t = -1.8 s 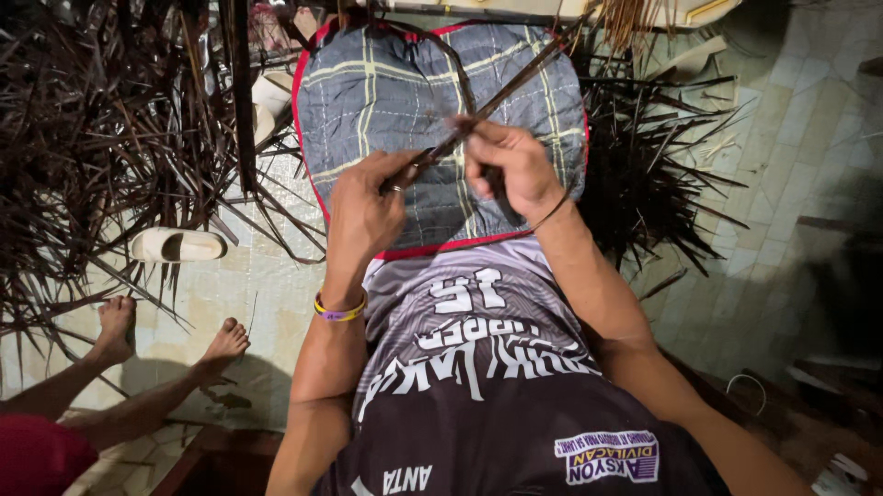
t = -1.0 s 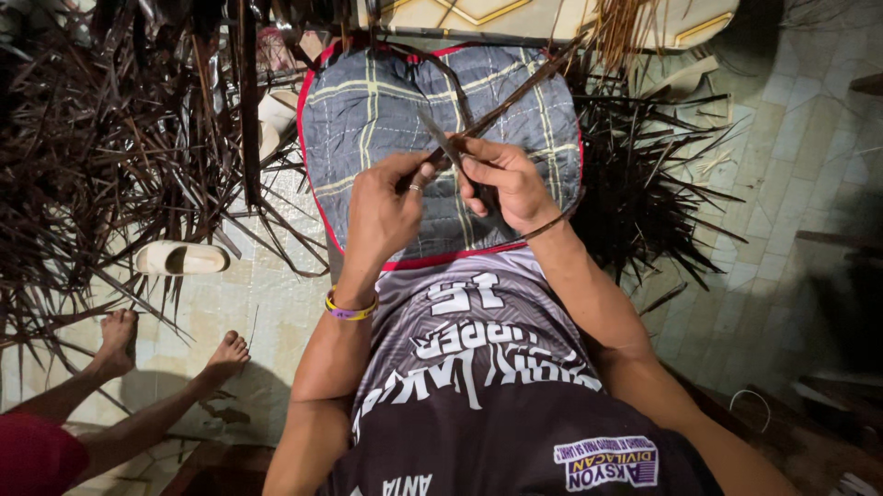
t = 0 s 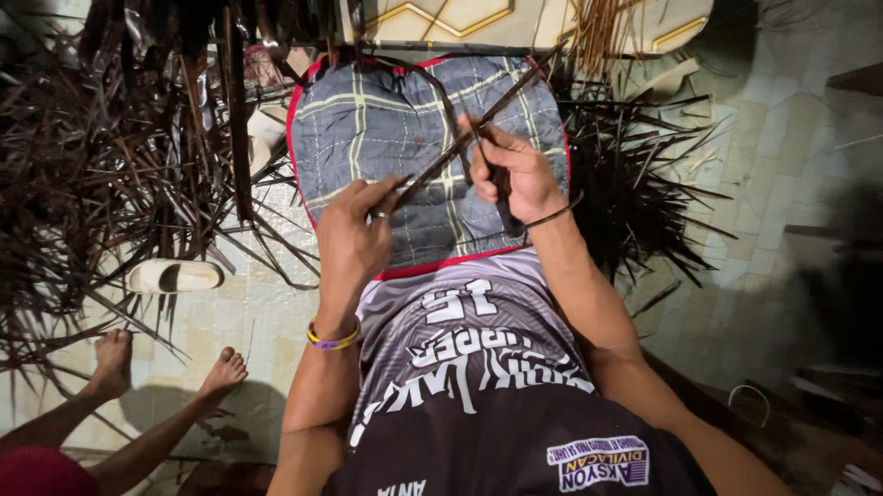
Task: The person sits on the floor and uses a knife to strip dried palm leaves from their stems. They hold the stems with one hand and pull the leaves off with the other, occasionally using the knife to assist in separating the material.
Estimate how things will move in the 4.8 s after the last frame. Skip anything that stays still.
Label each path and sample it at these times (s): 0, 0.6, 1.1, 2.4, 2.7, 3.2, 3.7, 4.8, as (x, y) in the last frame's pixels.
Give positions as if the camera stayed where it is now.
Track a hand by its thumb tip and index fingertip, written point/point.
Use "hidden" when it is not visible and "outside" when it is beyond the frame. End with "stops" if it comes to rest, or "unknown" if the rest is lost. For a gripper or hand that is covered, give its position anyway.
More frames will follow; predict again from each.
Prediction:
knife with black handle: (490, 165) (495, 169) (500, 161) (529, 143) (435, 185) (477, 162) (514, 152) (496, 160)
thin dried palm leaf stem: (435, 158) (419, 164) (427, 159) (287, 219) (410, 179) (433, 161) (415, 161) (441, 121)
left hand: (389, 199)/(404, 185) (372, 207)/(385, 202) (360, 212)/(366, 197) (278, 230)/(283, 236) (396, 187)/(406, 174) (400, 188)/(408, 180) (329, 215)/(343, 214) (416, 123)/(410, 125)
right hand: (482, 145)/(465, 120) (483, 138)/(460, 117) (498, 135)/(479, 106) (536, 114)/(527, 78) (434, 180)/(412, 153) (476, 150)/(456, 132) (512, 124)/(501, 90) (462, 150)/(459, 134)

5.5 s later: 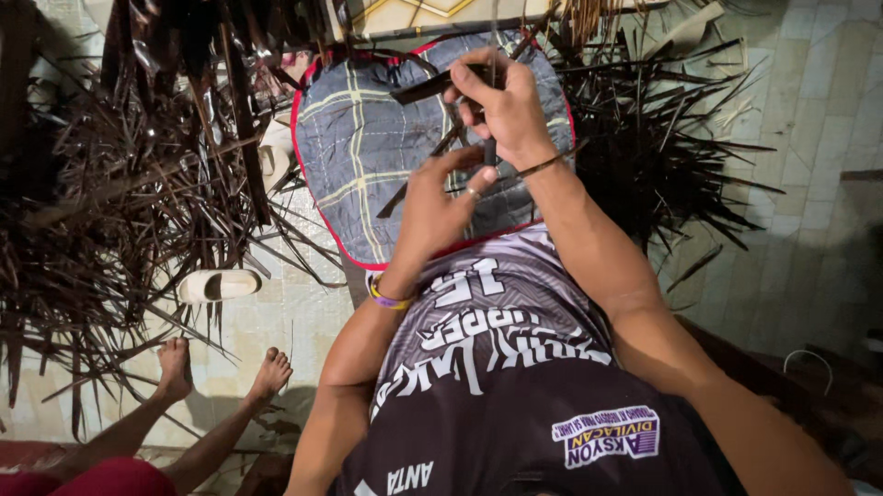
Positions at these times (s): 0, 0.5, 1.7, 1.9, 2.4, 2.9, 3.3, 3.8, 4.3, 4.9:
knife with black handle: (493, 96) (523, 91) (447, 147) (432, 152) (449, 141) (470, 138) (471, 138) (437, 159) (442, 157) (471, 138)
dried palm leaf with stem: (430, 87) (449, 59) (431, 97) (437, 101) (439, 118) (428, 140) (423, 145) (400, 112) (420, 117) (422, 155)
left hand: (494, 173)/(487, 155) (422, 182)/(419, 178) (387, 162)/(401, 145) (398, 162)/(410, 163) (397, 182)/(414, 166) (381, 202)/(390, 184) (374, 201)/(384, 187) (361, 179)/(371, 164) (374, 178)/(383, 163) (372, 200)/(381, 190)
right hand: (454, 69)/(456, 77) (493, 51)/(492, 57) (442, 143)/(451, 97) (429, 157)/(420, 135) (446, 146)/(435, 100) (461, 125)/(453, 87) (459, 126)/(446, 95) (441, 167)/(435, 158) (439, 159)/(436, 150) (460, 124)/(450, 98)

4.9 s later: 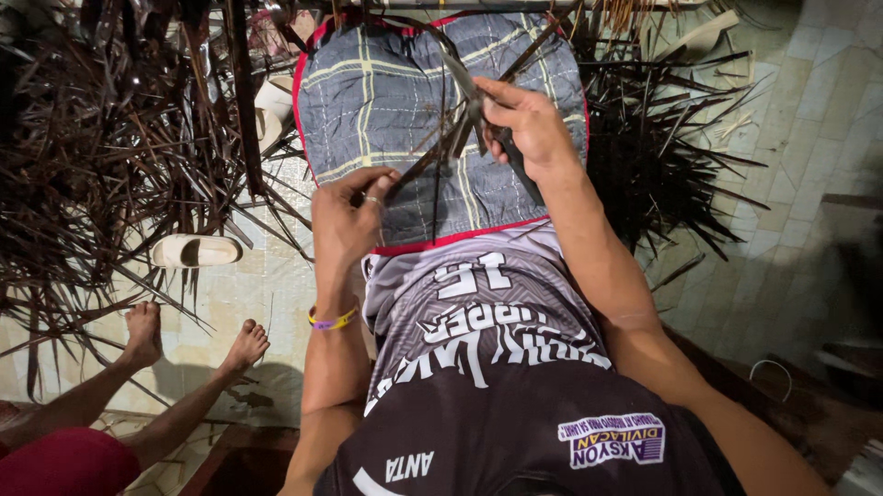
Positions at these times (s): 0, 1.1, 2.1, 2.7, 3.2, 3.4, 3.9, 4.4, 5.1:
knife with black handle: (493, 127) (474, 139) (540, 100) (481, 140) (486, 142) (515, 128) (500, 152) (494, 151) (437, 170)
left hand: (386, 183)/(396, 174) (393, 153)/(411, 152) (358, 181)/(367, 172) (413, 168)/(429, 170) (410, 170)/(425, 175) (405, 182)/(419, 188) (391, 176)/(402, 169) (403, 183)/(415, 172) (408, 172)/(419, 185)
right hand: (484, 111)/(474, 82) (469, 149)/(460, 121) (536, 72)/(522, 39) (475, 125)/(462, 99) (479, 124)/(463, 97) (509, 110)/(490, 81) (476, 124)/(452, 127) (485, 132)/(466, 99) (439, 175)/(411, 147)

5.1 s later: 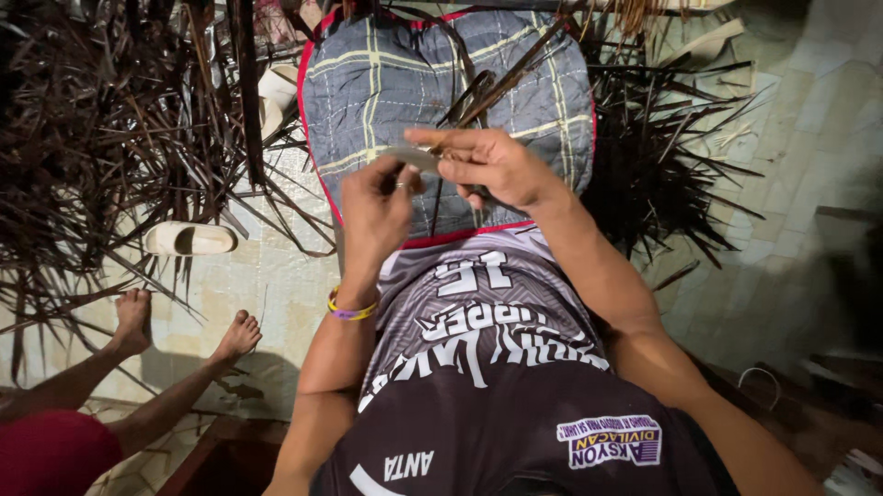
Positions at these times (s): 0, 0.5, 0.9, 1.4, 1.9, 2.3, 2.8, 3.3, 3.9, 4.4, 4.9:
knife with black handle: (444, 165) (524, 144) (557, 130) (492, 145) (556, 119) (448, 176) (532, 141) (498, 155) (467, 168) (449, 175) (552, 124)
dried palm leaf with stem: (441, 143) (455, 133) (445, 122) (446, 139) (459, 120) (445, 149) (458, 131) (457, 131) (471, 113) (470, 113) (467, 122)
left hand: (414, 165)/(424, 179) (404, 179)/(417, 168) (359, 184)/(371, 167) (395, 187)/(415, 166) (370, 185)/(375, 172) (419, 173)/(427, 172) (417, 179)/(425, 184) (419, 175)/(430, 177) (420, 168)/(432, 173) (414, 172)/(426, 177) (407, 185)/(421, 189)
right hand: (445, 170)/(418, 141) (510, 112)/(485, 95) (546, 72)/(518, 64) (484, 131)/(465, 113) (551, 71)/(528, 60) (442, 171)/(413, 147) (522, 102)/(498, 90) (480, 124)/(455, 116) (451, 154)/(440, 145) (440, 178)/(418, 151) (549, 73)/(529, 57)

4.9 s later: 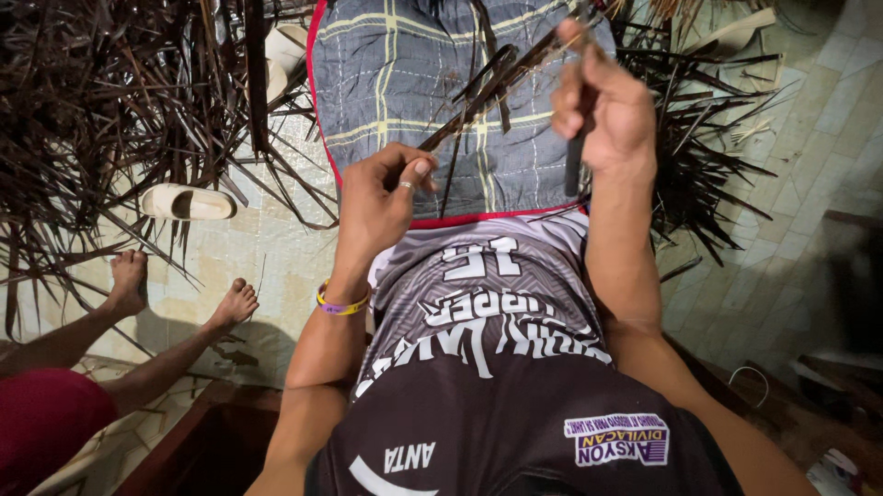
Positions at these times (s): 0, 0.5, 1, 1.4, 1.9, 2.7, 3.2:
knife with black handle: (579, 107) (486, 157) (557, 120) (599, 101) (474, 154) (491, 147) (586, 104)
dried palm leaf with stem: (490, 99) (501, 86) (483, 108) (453, 120) (504, 80) (501, 83) (459, 143)
left hand: (421, 163)/(435, 169) (451, 134)/(459, 157) (420, 169)/(426, 184) (346, 179)/(347, 190) (443, 136)/(449, 147) (440, 152)/(450, 171) (405, 185)/(414, 204)
right hand: (582, 51)/(563, 32) (471, 137)/(454, 117) (552, 84)/(527, 61) (618, 35)/(595, 15) (459, 138)/(442, 116) (485, 136)/(469, 109) (595, 56)/(575, 29)

